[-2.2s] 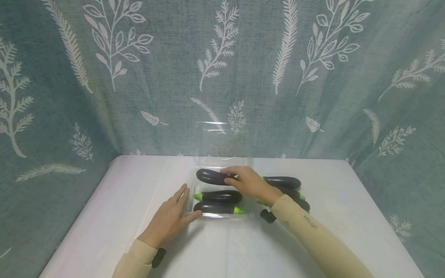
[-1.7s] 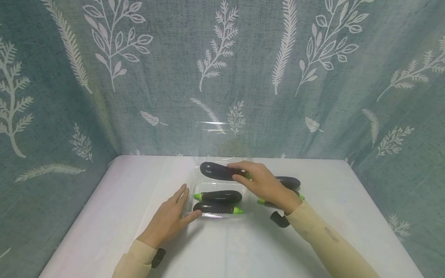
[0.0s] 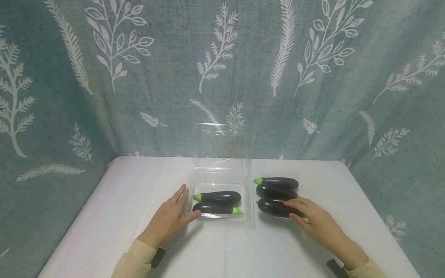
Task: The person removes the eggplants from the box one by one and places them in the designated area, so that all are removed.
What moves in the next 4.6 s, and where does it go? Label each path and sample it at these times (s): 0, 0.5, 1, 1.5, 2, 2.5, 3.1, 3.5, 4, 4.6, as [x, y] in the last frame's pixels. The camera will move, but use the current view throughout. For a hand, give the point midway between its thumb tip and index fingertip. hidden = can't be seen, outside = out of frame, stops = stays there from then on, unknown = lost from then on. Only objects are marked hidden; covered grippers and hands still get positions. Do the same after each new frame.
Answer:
right hand: [280, 209] [278, 213] [278, 214] [279, 211] [274, 204] [261, 197] [234, 191] [223, 192] [218, 195] [217, 197]

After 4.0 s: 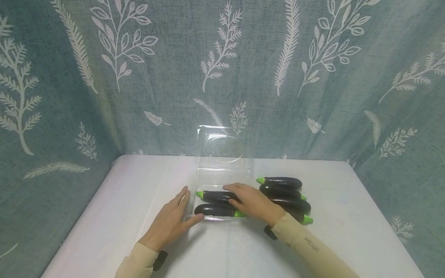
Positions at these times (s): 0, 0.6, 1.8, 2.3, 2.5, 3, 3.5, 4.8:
dark purple eggplant with green stem: [221, 197] [221, 197] [233, 179] [254, 175] [266, 176] [282, 184] [294, 200] [299, 229]
right hand: [220, 194] [220, 196] [237, 180] [259, 178] [269, 178] [286, 185] [296, 200] [294, 227]

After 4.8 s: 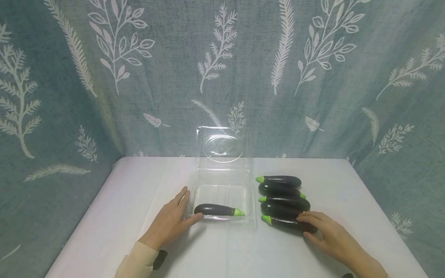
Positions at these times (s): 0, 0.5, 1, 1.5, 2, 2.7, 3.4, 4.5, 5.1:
right hand: [293, 225] [294, 224] [296, 213] [285, 203] [268, 197] [241, 199] [220, 197] [211, 208] [211, 205]

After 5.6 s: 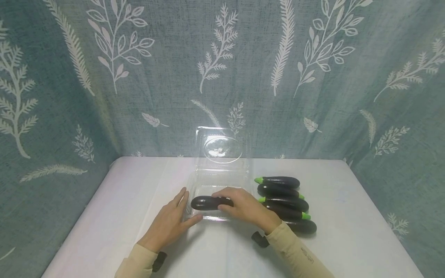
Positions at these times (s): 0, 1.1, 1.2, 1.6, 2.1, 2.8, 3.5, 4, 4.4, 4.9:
dark purple eggplant with green stem: [216, 203] [236, 183] [240, 183] [257, 182] [279, 179] [298, 190] [292, 220] [287, 233] [289, 234] [290, 238]
right hand: [210, 201] [233, 184] [237, 184] [253, 184] [276, 183] [294, 194] [285, 222] [279, 232] [281, 234] [282, 237]

